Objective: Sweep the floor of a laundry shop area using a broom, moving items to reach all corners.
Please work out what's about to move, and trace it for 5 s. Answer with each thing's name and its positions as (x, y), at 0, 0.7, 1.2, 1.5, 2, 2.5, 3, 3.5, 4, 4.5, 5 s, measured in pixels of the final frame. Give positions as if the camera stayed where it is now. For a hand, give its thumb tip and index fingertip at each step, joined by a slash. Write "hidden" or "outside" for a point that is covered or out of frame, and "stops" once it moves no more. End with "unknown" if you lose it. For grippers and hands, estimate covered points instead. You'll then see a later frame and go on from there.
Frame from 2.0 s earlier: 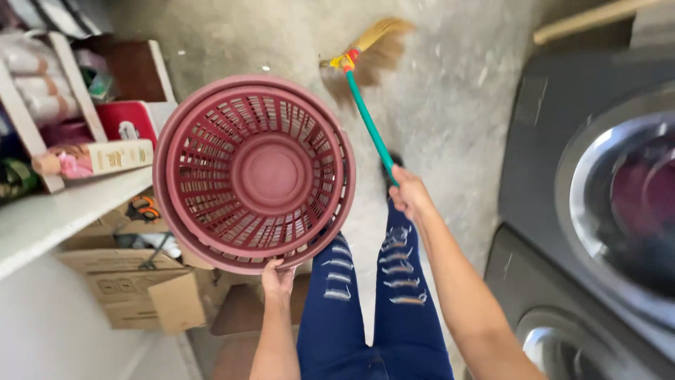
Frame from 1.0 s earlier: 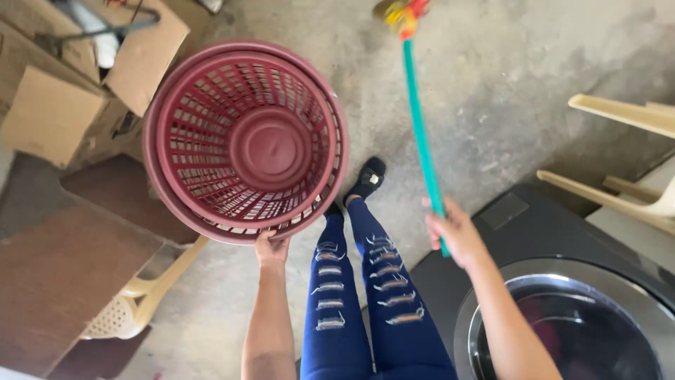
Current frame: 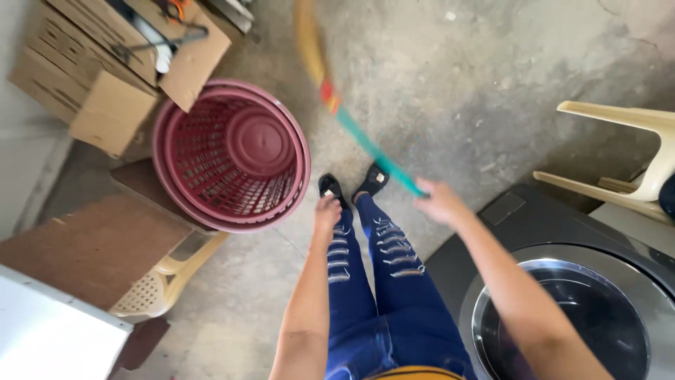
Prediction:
straw broom with green handle: (340, 114) (460, 50) (378, 50) outside (316, 0) outside outside (520, 78) outside (507, 168) (581, 38)
left hand: (335, 201)/(329, 195) (330, 196)/(328, 188) (314, 76)/(315, 69) (281, 72)/(282, 67) (328, 29)/(331, 28) outside outside outside outside outside (524, 32)/(515, 37)
right hand: (409, 201)/(413, 180) (497, 150)/(493, 140) (432, 108)/(430, 109) (436, 64)/(437, 58) (369, 51)/(368, 51) outside outside (443, 93)/(450, 106) outside (432, 167)/(439, 180) (514, 87)/(514, 84)

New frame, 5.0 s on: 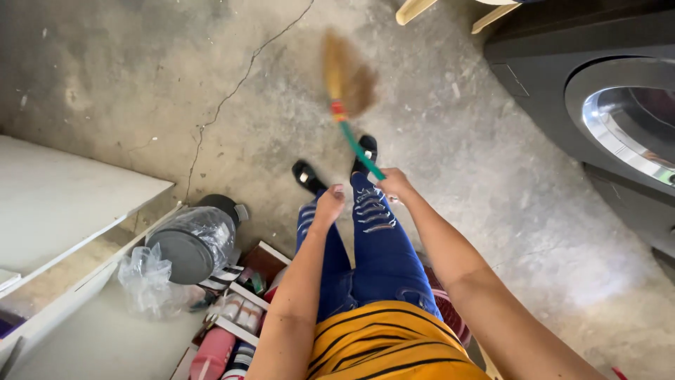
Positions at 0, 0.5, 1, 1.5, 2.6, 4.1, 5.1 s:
straw broom with green handle: (343, 123) (393, 99) (413, 39) outside outside (76, 63) outside
left hand: (342, 196)/(343, 190) (323, 159)/(324, 154) (297, 150)/(299, 145) (249, 106)/(252, 101) outside (200, 94)/(201, 90) (120, 31)/(131, 35)
right hand: (380, 192)/(376, 179) (437, 193)/(440, 176) (424, 100)/(426, 99) (336, 66)/(340, 52) outside outside outside

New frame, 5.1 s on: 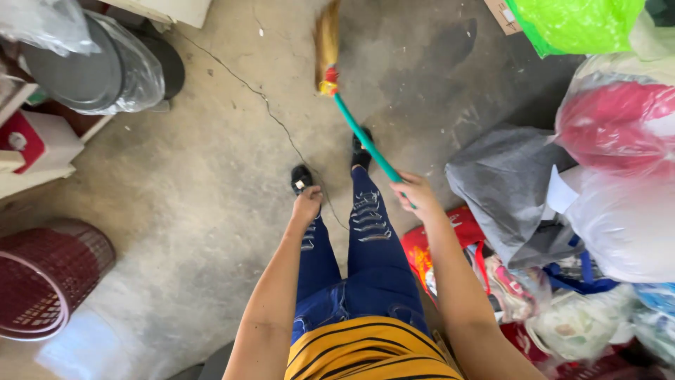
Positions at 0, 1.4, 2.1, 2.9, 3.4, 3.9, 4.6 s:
straw broom with green handle: (337, 99) (526, 105) (407, 67) (278, 39) (285, 94) outside outside
left hand: (320, 196)/(320, 190) (366, 127)/(366, 120) (359, 138)/(360, 133) (275, 108)/(277, 103) (277, 110)/(280, 105) (256, 100)/(260, 95) (269, 33)/(271, 30)
right hand: (390, 184)/(391, 177) (510, 166)/(509, 164) (416, 141)/(418, 135) (333, 121)/(339, 114) (310, 153)/(317, 145) (382, 97)/(390, 90) outside

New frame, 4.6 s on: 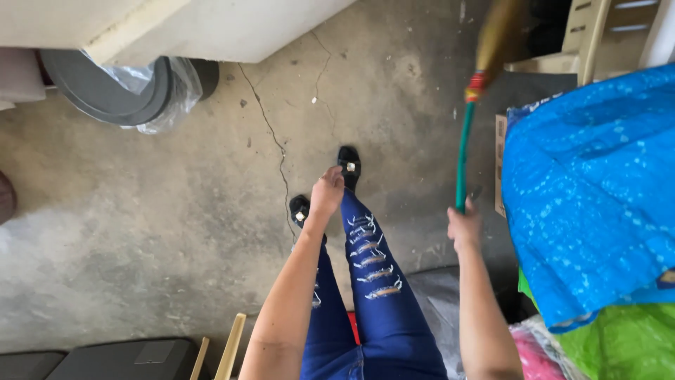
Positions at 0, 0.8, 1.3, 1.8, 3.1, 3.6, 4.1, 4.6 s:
straw broom with green handle: (470, 103) (446, 42) (464, 69) (394, 90) (314, 180) (366, 208) (382, 172) (357, 290)
white wooden door: (243, 26) (243, 26) (243, 26) (243, 26) hidden (273, 88) (324, 150) (383, 223)
left hand: (340, 179)/(341, 170) (345, 171)/(345, 160) (330, 197)/(330, 185) (318, 210)/(318, 196) unknown
right hand: (452, 208)/(459, 202) (451, 116)/(451, 114) (466, 183)/(474, 170) (447, 180)/(446, 161) (348, 245)/(347, 238) (385, 315)/(397, 293) (399, 230)/(405, 218) (373, 357)/(374, 358)

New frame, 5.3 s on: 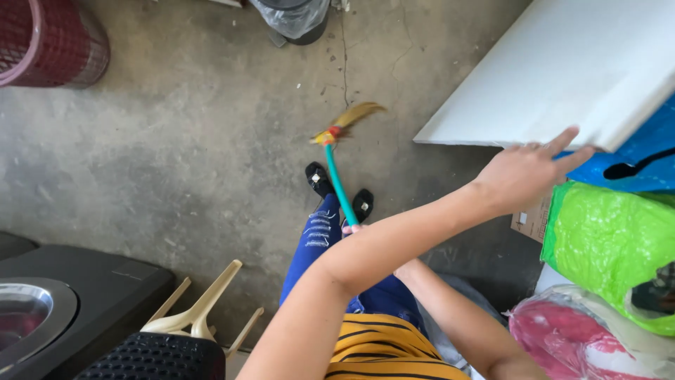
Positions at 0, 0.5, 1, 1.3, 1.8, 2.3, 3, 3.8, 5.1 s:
straw broom with green handle: (329, 150) (260, 147) (316, 49) (267, 146) (425, 36) (329, 142) (419, 2) outside outside
white wooden door: (564, 79) (585, 103) stops
left hand: (560, 176)/(587, 146) (311, 122)/(310, 101) (320, 127)/(320, 112) (347, 131)/(345, 118) (395, 140)/(391, 130) (377, 108)/(378, 100) (385, 85)/(387, 80) (342, 33)/(345, 28) outside
right hand: (382, 187)/(374, 192) (318, 154)/(314, 165) (348, 117)/(347, 139) (331, 183)/(329, 183) (458, 97)/(452, 94) (401, 166)/(397, 161) (445, 81)/(447, 83) (390, 59)/(398, 56) outside

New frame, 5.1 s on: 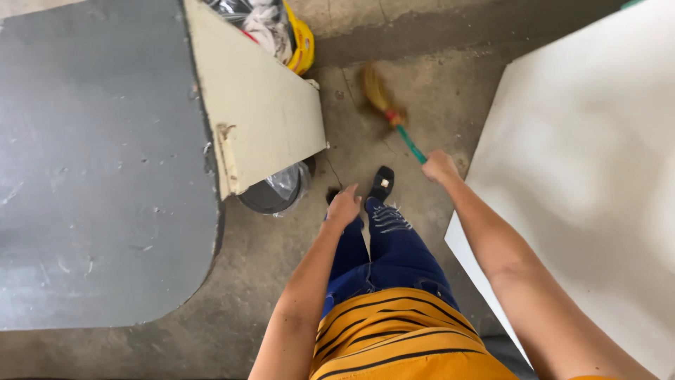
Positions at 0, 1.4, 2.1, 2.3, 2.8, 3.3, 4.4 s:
straw broom with green handle: (399, 127) (493, 62) (453, 137) (418, 125) (421, 43) (410, 136) outside
left hand: (357, 198)/(355, 185) (379, 99)/(379, 93) (373, 109)/(372, 104) (374, 97)/(374, 91) (359, 92)/(360, 87) (371, 90)/(374, 86) (344, 87)/(342, 84)
right hand: (427, 163)/(426, 166) (482, 142)/(489, 141) (434, 191)/(439, 193) (408, 160)/(406, 165) (428, 156)/(436, 144) (406, 172)/(405, 174) (431, 19)/(429, 21)

